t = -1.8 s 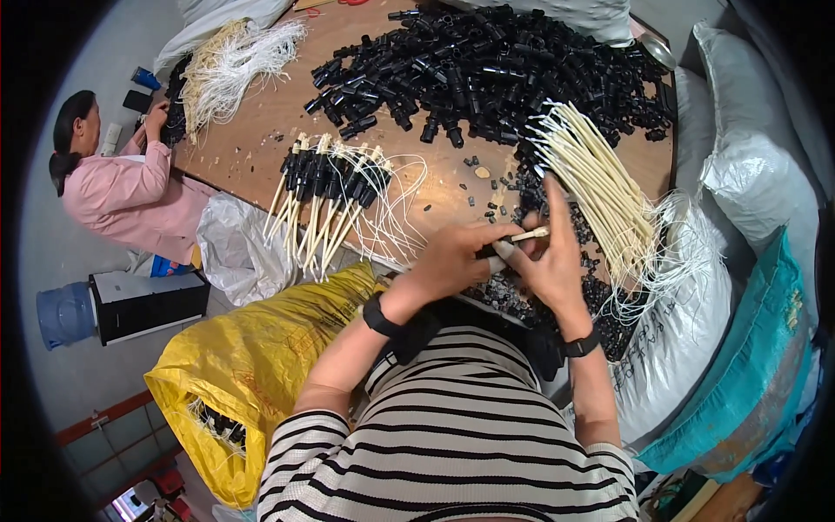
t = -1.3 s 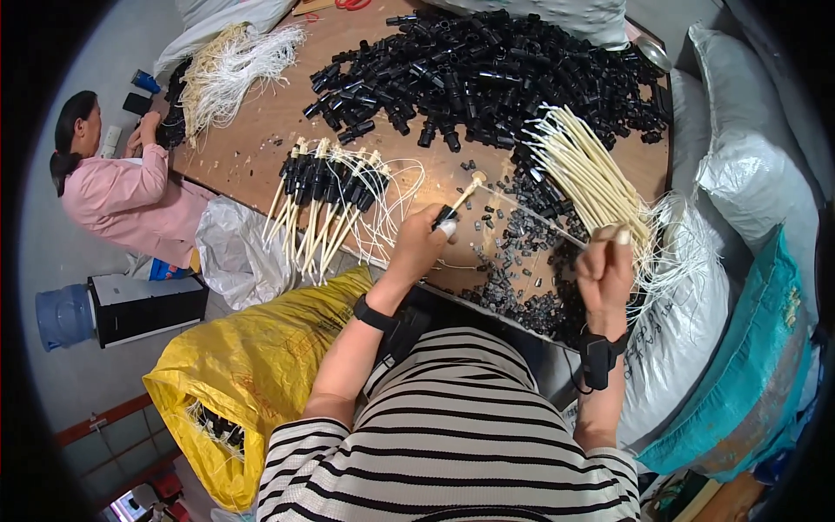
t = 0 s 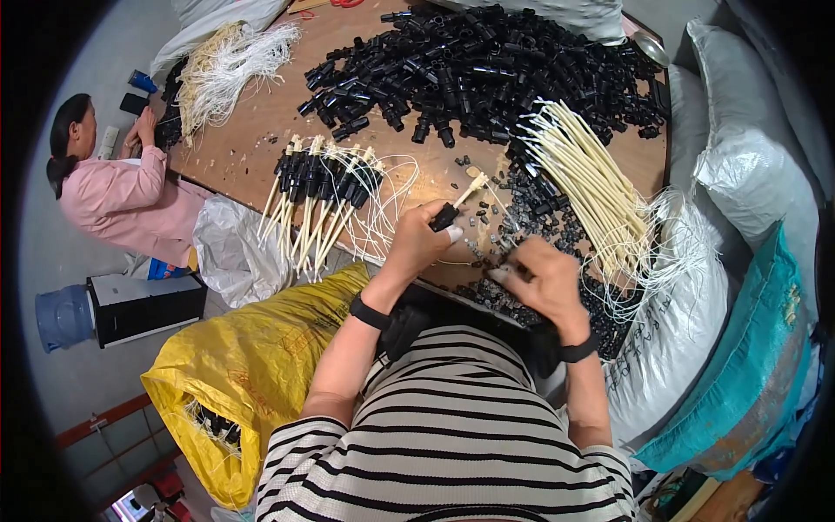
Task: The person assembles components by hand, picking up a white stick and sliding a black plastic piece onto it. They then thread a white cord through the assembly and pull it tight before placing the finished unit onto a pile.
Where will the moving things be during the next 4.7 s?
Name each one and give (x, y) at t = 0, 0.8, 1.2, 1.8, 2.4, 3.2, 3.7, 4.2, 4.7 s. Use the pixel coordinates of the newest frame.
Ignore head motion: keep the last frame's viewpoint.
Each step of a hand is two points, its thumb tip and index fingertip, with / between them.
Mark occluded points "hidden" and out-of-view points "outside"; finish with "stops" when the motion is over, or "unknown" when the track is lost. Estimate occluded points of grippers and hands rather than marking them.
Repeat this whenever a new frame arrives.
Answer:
cream stick with white cord: (446, 214) (453, 222) (475, 222) (474, 230) (472, 246) (486, 232) (485, 229) (485, 237) (494, 229)
black plastic sleeve: (444, 217) (451, 223) (473, 225) (471, 231) (479, 246) (486, 232) (483, 229) (500, 237) (515, 237)
left hand: (458, 231)/(462, 216) (457, 230)/(461, 220) (477, 231)/(479, 223) (478, 242)/(482, 230) (463, 253)/(486, 235) (489, 240)/(493, 228) (478, 232)/(487, 225) (450, 168)/(467, 147) (499, 242)/(523, 234)
right hand: (503, 269)/(512, 256) (558, 233)/(549, 228) (489, 257)/(494, 244) (493, 263)/(498, 252) (499, 255)/(495, 239) (507, 245)/(503, 227) (504, 238)/(500, 223) (513, 235)/(510, 225) (515, 238)/(508, 222)

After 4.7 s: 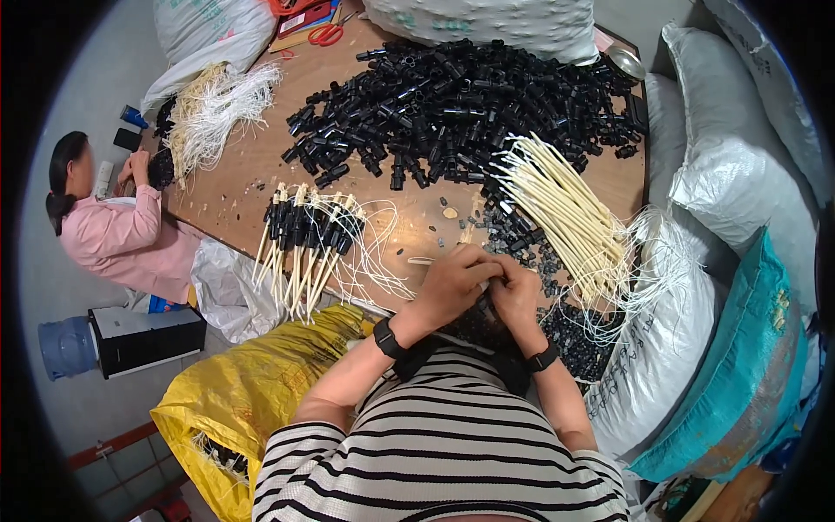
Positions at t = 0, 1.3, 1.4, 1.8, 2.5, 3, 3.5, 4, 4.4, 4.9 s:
cream stick with white cord: (472, 266) (461, 273) (459, 273) (448, 275) (300, 245) hidden hidden hidden hidden hidden
black plastic sleeve: (493, 273) (461, 273) (459, 273) (453, 274) (309, 226) hidden hidden hidden hidden hidden
cream stick with white cord: hidden hidden hidden hidden hidden hidden (499, 234) (475, 276) (417, 253) (426, 268)
black plastic sleeve: (398, 176) (398, 176) (398, 176) (398, 176) (398, 176) (407, 186) (437, 225) (450, 264) (423, 248) (442, 262)
left hand: (477, 279)/(499, 271) (454, 282)/(469, 264) (456, 284)/(473, 266) (449, 282)/(460, 266) (318, 236)/(309, 215) (394, 190)/(409, 171) (433, 237)/(441, 219) (445, 257)/(465, 254) (425, 252)/(426, 245) (438, 272)/(447, 256)
right hand: (494, 273)/(486, 258) (495, 288)/(477, 269) (493, 290)/(474, 271) (475, 285)/(467, 270) (451, 294)/(448, 272) (548, 277)/(554, 274) (532, 265)/(535, 258) (488, 292)/(482, 257) (535, 272)/(535, 279) (467, 282)/(468, 274)

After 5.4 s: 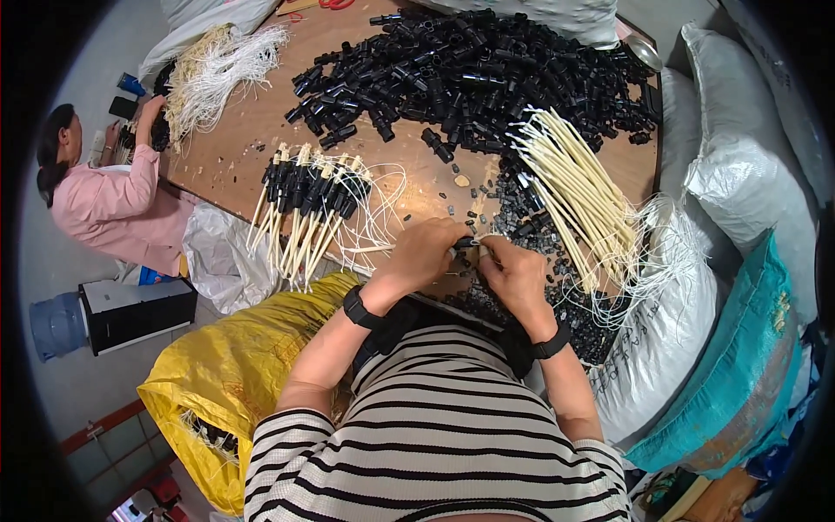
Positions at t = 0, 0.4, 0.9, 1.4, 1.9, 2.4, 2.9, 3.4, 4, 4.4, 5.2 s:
cream stick with white cord: (420, 244) (419, 244) (422, 254) (452, 253) (456, 252) (453, 251) (434, 246) (303, 209) hidden hidden hidden
black plastic sleeve: (463, 243) (465, 244) (468, 261) (483, 256) (488, 253) (486, 249) (477, 246) (314, 184) hidden hidden hidden
cream stick with white cord: hidden hidden hidden hidden hidden hidden hidden hidden (534, 228) (490, 218) (508, 251)
black plastic sleeve: (437, 145) (437, 145) (437, 145) (437, 145) (437, 145) (437, 145) (437, 145) (437, 145) (428, 155) (435, 195) (479, 244)
left hand: (443, 251)/(466, 233) (447, 253)/(471, 235) (452, 258)/(464, 254) (440, 214)/(451, 203) (476, 239)/(482, 221) (469, 237)/(481, 220) (470, 256)/(482, 240) (325, 190)/(320, 169) (429, 166)/(430, 145) (428, 206)/(449, 182) (472, 241)/(480, 229)
right hand: (484, 253)/(483, 243) (482, 256)/(482, 245) (474, 263)/(469, 246) (496, 251)/(493, 246) (486, 242)/(481, 239) (497, 241)/(490, 233) (492, 257)/(486, 241) (477, 250)/(479, 233) (562, 248)/(566, 243) (518, 252)/(509, 232) (515, 249)/(523, 216)

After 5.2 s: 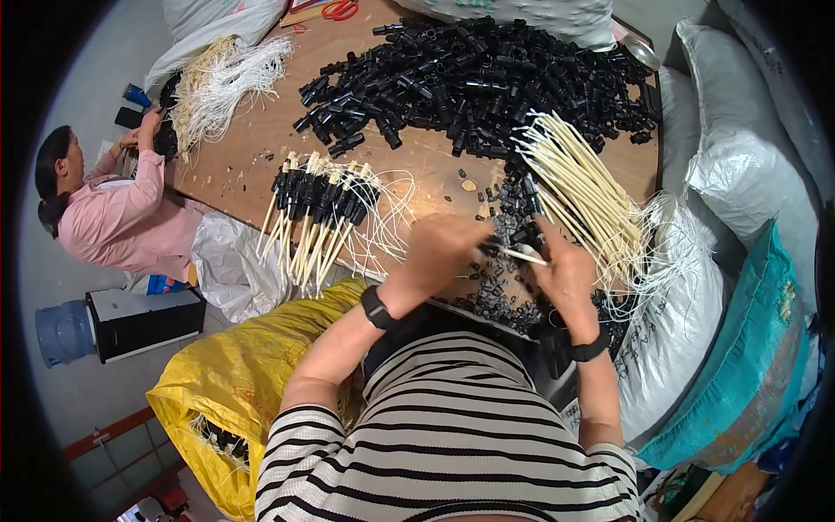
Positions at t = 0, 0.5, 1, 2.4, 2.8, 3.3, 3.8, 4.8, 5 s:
cream stick with white cord: (515, 253) (472, 225) (449, 241) (453, 252) (468, 247) (470, 247) (470, 253) (474, 252) (476, 259)
black plastic sleeve: (487, 247) (469, 226) (463, 238) (484, 256) (500, 251) (496, 248) (494, 254) (493, 254) (476, 259)
left hand: (480, 245)/(488, 232) (473, 236)/(473, 229) (448, 246)/(467, 227) (464, 232)/(476, 227) (452, 185)/(464, 177) (483, 240)/(502, 230) (482, 241)/(492, 218) (483, 262)/(502, 241) (475, 268)/(494, 248)
right hand: (522, 252)/(529, 218) (476, 272)/(483, 254) (497, 250)/(496, 238) (495, 252)/(493, 244) (515, 248)/(514, 244) (499, 247)/(498, 244) (494, 249)/(492, 242) (511, 262)/(502, 244) (503, 271)/(494, 255)

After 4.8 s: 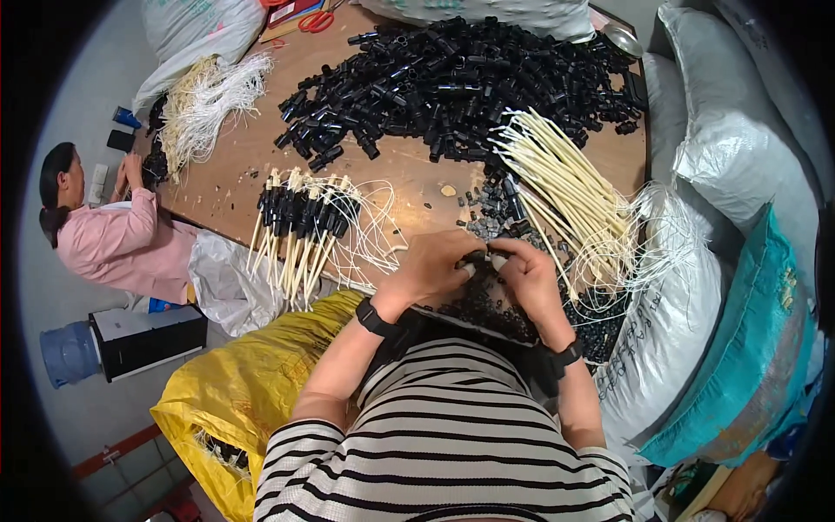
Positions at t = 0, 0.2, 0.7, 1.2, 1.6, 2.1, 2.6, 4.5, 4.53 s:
cream stick with white cord: (457, 258) (458, 266) (379, 230) hidden hidden hidden hidden hidden hidden
black plastic sleeve: (475, 260) (458, 266) (388, 228) hidden hidden hidden hidden hidden hidden
cream stick with white cord: hidden hidden hidden (534, 222) (520, 223) (473, 260) (465, 253) (429, 233) (439, 236)
black plastic sleeve: hidden hidden hidden hidden (462, 216) (444, 248) (465, 256) (431, 232) (442, 234)
left hand: (466, 268)/(484, 245) (458, 274)/(477, 253) (382, 238)/(388, 220) (499, 242)/(511, 231) (458, 221)/(475, 197) (438, 242)/(454, 236) (462, 264)/(477, 234) (446, 248)/(451, 236) (452, 251)/(458, 238)
right hand: (494, 266)/(484, 248) (487, 276)/(477, 260) (491, 241)/(491, 230) (548, 249)/(550, 240) (544, 256)/(543, 241) (508, 275)/(503, 246) (553, 253)/(556, 273) (492, 270)/(487, 252) (495, 269)/(487, 252)

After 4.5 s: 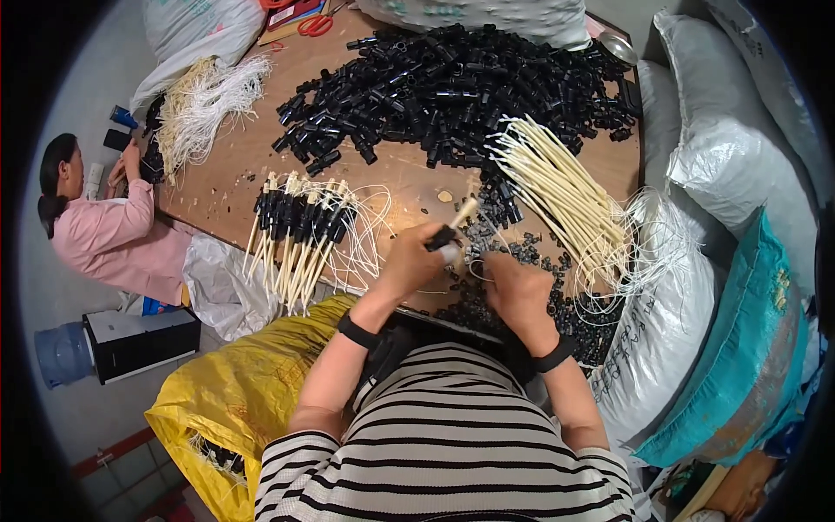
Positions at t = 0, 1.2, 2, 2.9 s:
cream stick with white cord: (437, 240) (431, 271) (444, 283) (446, 292)
black plastic sleeve: (440, 238) (460, 273) (462, 282) (469, 285)
left hand: (450, 254)/(456, 242) (443, 275)/(461, 260) (447, 286)/(461, 261) (452, 263)/(457, 252)
right hand: (492, 273)/(485, 256) (476, 279)/(471, 263) (470, 272)/(469, 266) (477, 277)/(474, 271)

